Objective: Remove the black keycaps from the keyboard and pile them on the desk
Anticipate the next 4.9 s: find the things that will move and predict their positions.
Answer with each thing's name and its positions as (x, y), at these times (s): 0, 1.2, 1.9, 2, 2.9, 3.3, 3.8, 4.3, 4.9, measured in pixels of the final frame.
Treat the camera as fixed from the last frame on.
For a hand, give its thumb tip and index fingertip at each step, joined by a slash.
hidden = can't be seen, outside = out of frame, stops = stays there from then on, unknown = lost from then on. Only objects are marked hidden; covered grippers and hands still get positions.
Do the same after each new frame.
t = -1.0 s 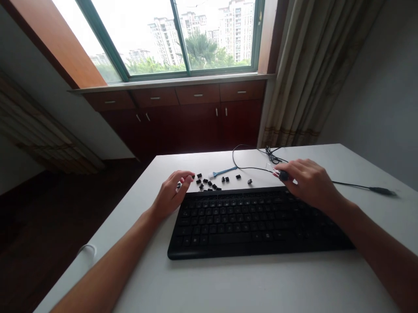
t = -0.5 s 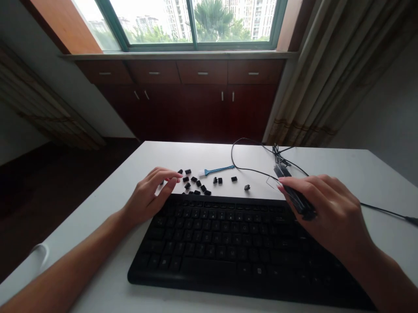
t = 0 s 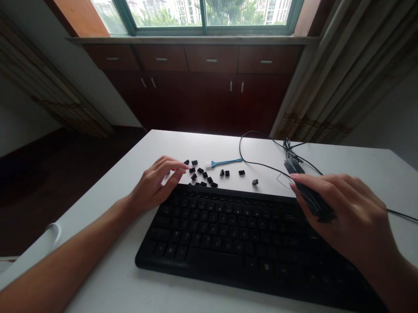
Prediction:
black keycap puller with wire loops: (306, 189) (304, 187) (295, 197) (296, 196) (310, 193) (301, 195) (297, 199) (295, 204) (295, 204)
left hand: (179, 175)/(187, 169) (194, 208)/(206, 203) (210, 247)/(219, 239) (212, 254)/(221, 246) outside outside outside outside outside
right hand: (298, 196)/(294, 180) (295, 192)/(293, 180) (287, 201)/(283, 189) (287, 202)/(284, 187) (305, 194)/(297, 191) (294, 199)/(290, 197) (285, 206)/(285, 202) (283, 217)/(284, 211) (279, 213)/(282, 209)

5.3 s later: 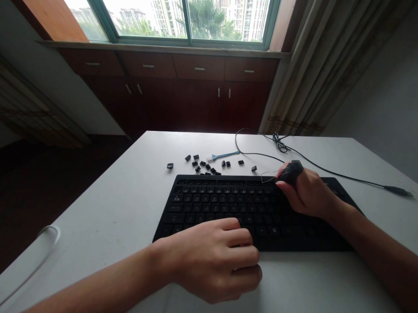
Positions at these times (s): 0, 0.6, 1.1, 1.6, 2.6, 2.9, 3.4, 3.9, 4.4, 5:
black keycap puller with wire loops: (288, 175) (292, 170) (290, 174) (292, 175) (307, 156) (310, 157) (311, 168) (324, 176) stops
left hand: (251, 280)/(250, 271) (250, 280)/(250, 272) (251, 279)/(251, 271) (251, 280)/(248, 273) (248, 273)/(251, 270) stops
right hand: (277, 184)/(279, 178) (283, 181)/(282, 175) (279, 186)/(280, 181) (281, 186)/(283, 181) (304, 154)/(301, 156) (310, 149)/(305, 153) (350, 137)/(328, 157) (352, 147)/(349, 167) (351, 160)/(347, 169) (356, 158)/(350, 168)

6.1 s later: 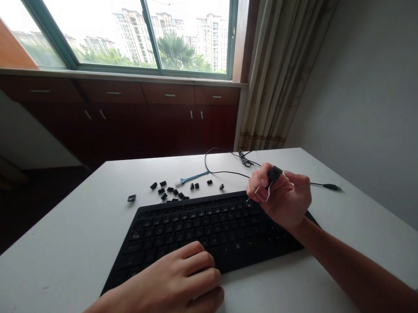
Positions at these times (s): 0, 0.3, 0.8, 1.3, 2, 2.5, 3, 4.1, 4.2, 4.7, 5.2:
black keycap puller with wire loops: (266, 183) (260, 181) (231, 206) (219, 212) (206, 207) (207, 206) (201, 209) (193, 202) (194, 203) (193, 201) (205, 210)
left hand: (212, 301)/(222, 303) (210, 301)/(223, 302) (201, 245)/(210, 225) (204, 232)/(206, 215) (187, 218)/(191, 207) (186, 216)/(190, 204) (182, 223)/(185, 209) (177, 215)/(181, 200) (181, 217)/(185, 202) (179, 211)/(181, 198) (186, 217)/(190, 203)
right hand: (286, 172)/(273, 185) (276, 176)/(262, 181) (238, 198)/(231, 191) (229, 206)/(229, 201) (235, 198)/(223, 196) (238, 195)/(224, 191) (234, 189)/(220, 198) (230, 197)/(224, 183) (226, 205)/(225, 182) (231, 191)/(225, 187) (220, 212)/(214, 197)

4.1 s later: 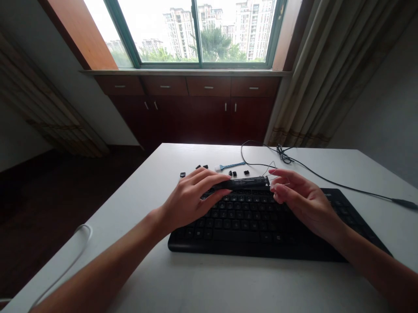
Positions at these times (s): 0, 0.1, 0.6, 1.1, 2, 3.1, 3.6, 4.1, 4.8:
black keycap puller with wire loops: (240, 184) (241, 185) (240, 183) (252, 194) (275, 183) (219, 185) (217, 183) (227, 183) (221, 182)
left hand: (226, 193)/(233, 180) (229, 195)/(235, 183) (228, 190)/(231, 178) (236, 195)/(237, 185) (196, 174)/(198, 175) (190, 183)/(196, 180) (199, 197)/(199, 189) (199, 196)/(203, 176) (203, 198)/(206, 191)
right hand: (277, 187)/(270, 173) (273, 193)/(270, 171) (280, 181)/(270, 177) (268, 198)/(259, 183) (263, 188)/(256, 176) (205, 192)/(206, 192) (206, 188)/(206, 182) (215, 190)/(216, 184) (212, 187)/(205, 183)

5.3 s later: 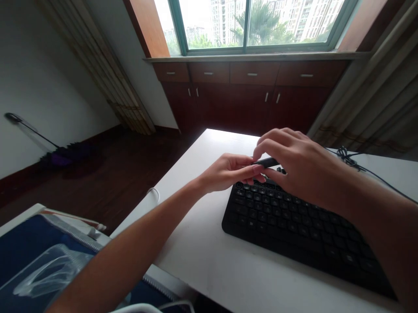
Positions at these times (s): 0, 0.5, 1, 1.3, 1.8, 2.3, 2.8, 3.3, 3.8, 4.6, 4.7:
black keycap puller with wire loops: (276, 161) (280, 149) (283, 162) (286, 160) (283, 162) (278, 168) (276, 163) (267, 153) (256, 153) (246, 165) (246, 164)
left hand: (263, 169)/(266, 175) (260, 168)/(263, 158) (256, 172)/(258, 173) (246, 165)/(241, 171) (244, 172)/(240, 174) (244, 173)/(240, 175) stops
right hand: (263, 166)/(258, 164) (260, 149)/(258, 162) (261, 167)/(257, 165) (262, 165)/(260, 166) (254, 179)/(255, 171) (250, 181)/(250, 176) (252, 180)/(252, 175) (247, 172)/(251, 171) (245, 175)/(248, 172) (241, 182)/(246, 180) (241, 181)/(246, 179)

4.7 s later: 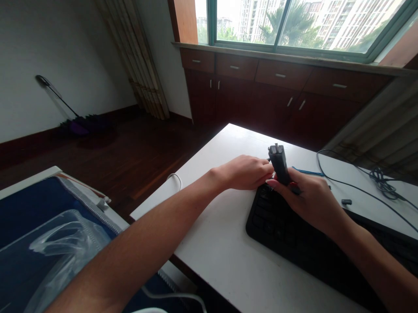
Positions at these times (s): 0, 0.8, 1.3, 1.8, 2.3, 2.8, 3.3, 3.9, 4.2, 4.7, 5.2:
black keycap puller with wire loops: (280, 167) (280, 181) (278, 203) (263, 216) (275, 173) (287, 163) (313, 151) (341, 144) (362, 153) (317, 164) (331, 163)
left hand: (270, 177)/(265, 177) (270, 177)/(264, 178) (272, 176)/(266, 177) (272, 176)/(266, 177) (266, 176)/(262, 178) (271, 176)/(267, 178) (279, 175)/(273, 178) (277, 183)/(275, 185) (279, 183)/(276, 185) (295, 184)/(286, 186) (301, 199)/(294, 198)
right hand: (272, 184)/(276, 183) (277, 190)/(276, 186) (283, 194)/(272, 189) (278, 198)/(267, 195) (276, 189)/(275, 189) (283, 179)/(280, 183) (303, 165)/(292, 172) (334, 160)/(329, 179) (334, 156)/(329, 186) (300, 174)/(302, 189) (307, 168)/(308, 177)

